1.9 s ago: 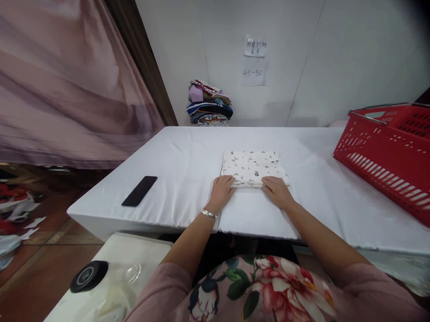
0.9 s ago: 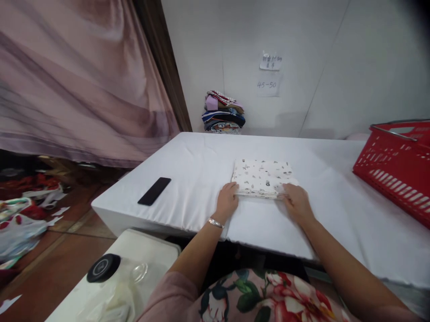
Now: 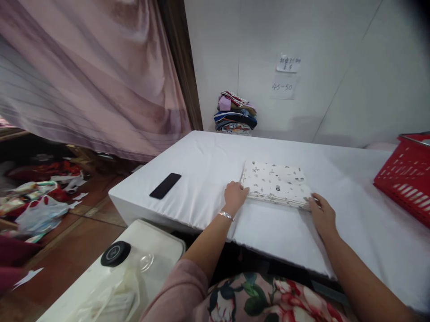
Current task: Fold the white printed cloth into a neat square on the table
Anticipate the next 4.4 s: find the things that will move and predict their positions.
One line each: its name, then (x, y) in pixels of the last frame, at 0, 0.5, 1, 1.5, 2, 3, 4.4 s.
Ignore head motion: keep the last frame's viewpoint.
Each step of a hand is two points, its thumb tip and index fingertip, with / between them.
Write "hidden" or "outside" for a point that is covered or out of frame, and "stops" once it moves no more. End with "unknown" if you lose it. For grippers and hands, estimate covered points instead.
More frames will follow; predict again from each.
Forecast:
left hand: (247, 189)/(244, 192) (240, 191)/(240, 194) (241, 190)/(241, 191) (240, 188)/(242, 178) (250, 194)/(261, 189) (273, 199)/(273, 187) (274, 201)/(273, 186)
right hand: (310, 198)/(312, 194) (308, 199)/(311, 193) (305, 198)/(309, 192) (306, 200)/(308, 190) (303, 202)/(293, 195) (285, 194)/(279, 184) (246, 169)/(246, 162)

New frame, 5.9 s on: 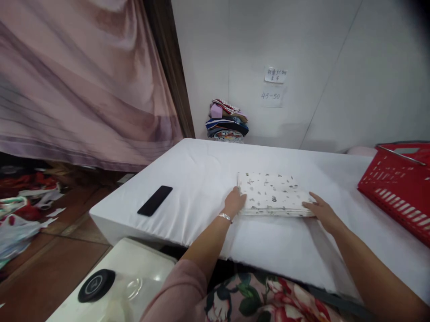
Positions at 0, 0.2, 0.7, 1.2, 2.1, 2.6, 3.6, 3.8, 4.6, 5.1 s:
left hand: (245, 196)/(239, 192) (247, 200)/(241, 195) (247, 194)/(247, 191) (245, 191)/(245, 189) (252, 185)/(250, 181) (253, 188)/(253, 179) (237, 186)/(234, 186) (241, 184)/(236, 180) (251, 191)/(247, 182) (251, 190)/(247, 182)
right hand: (301, 202)/(308, 194) (307, 209)/(311, 200) (282, 212)/(279, 202) (281, 212)/(278, 202) (267, 208)/(262, 199) (282, 196)/(278, 188) (301, 195)/(301, 186) (297, 196)/(298, 187) (264, 192)/(265, 183) (274, 185)/(274, 178)

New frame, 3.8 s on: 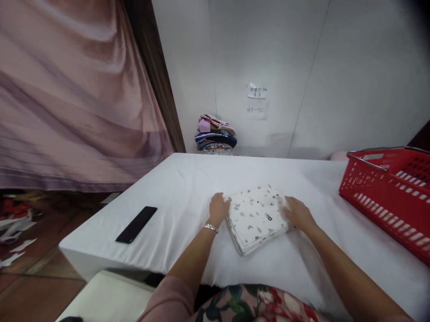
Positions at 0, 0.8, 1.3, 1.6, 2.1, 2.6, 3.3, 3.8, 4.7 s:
white printed cloth: (258, 216) (260, 217) (260, 217) (260, 217) (261, 213) (266, 212) (265, 213) (270, 218) (270, 218)
left hand: (229, 200)/(224, 196) (239, 206)/(235, 197) (239, 206)/(235, 197) (240, 205)/(236, 197) (236, 203)/(229, 203) (246, 211)/(246, 202) (242, 205)/(240, 201) (248, 225)/(242, 220) (254, 215)/(246, 208)
right hand: (285, 208)/(284, 198) (252, 206)/(253, 196) (262, 198)/(263, 190) (278, 200)/(278, 191) (285, 198)/(289, 195) (262, 211)/(266, 201) (291, 214)/(296, 207) (293, 216)/(300, 206) (287, 214)/(293, 205)

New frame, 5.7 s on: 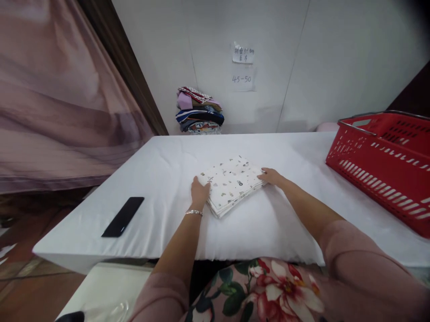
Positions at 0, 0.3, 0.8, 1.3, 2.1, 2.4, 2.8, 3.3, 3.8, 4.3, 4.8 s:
left hand: (208, 183)/(196, 176) (213, 176)/(207, 166) (228, 196)/(230, 192) (231, 200)/(232, 196) (230, 200)/(232, 199) stops
right hand: (258, 176)/(260, 169) (264, 190)/(269, 178) (260, 196)/(255, 192) (254, 197)/(249, 196) (254, 199)/(250, 198) stops

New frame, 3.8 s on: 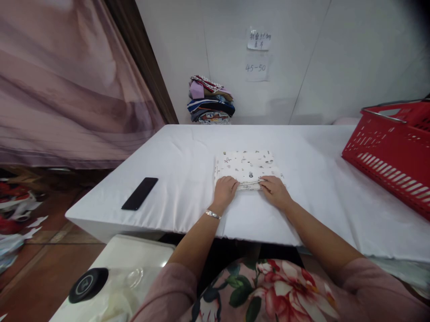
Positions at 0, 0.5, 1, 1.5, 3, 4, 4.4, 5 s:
left hand: (237, 183)/(238, 186) (238, 183)/(238, 186) (239, 184)/(239, 186) (239, 187)/(240, 186) (214, 185)/(218, 186) (216, 189)/(216, 190) (221, 185)/(217, 190) (229, 178)/(225, 172)

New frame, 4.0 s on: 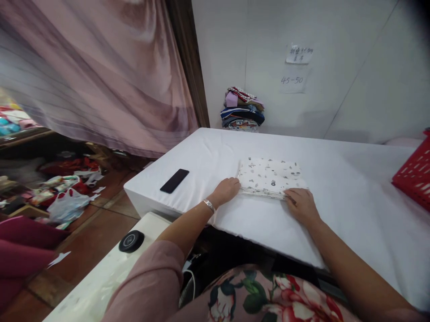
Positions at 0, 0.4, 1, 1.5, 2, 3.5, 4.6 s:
white printed cloth: (270, 177) (270, 178) (268, 178) (268, 178) (268, 178) (283, 195) (268, 183)
left hand: (238, 189)/(237, 190) (243, 186)/(239, 190) (251, 181)/(248, 175) (252, 180)/(249, 175) (254, 170)/(248, 164) (252, 176)/(243, 168) (260, 183)/(256, 174)
right hand: (288, 198)/(284, 193) (291, 198)/(286, 195) (285, 189)/(281, 190) (283, 179)/(284, 175) (283, 179)/(284, 175) (309, 192)/(309, 200) (275, 193)/(273, 181)

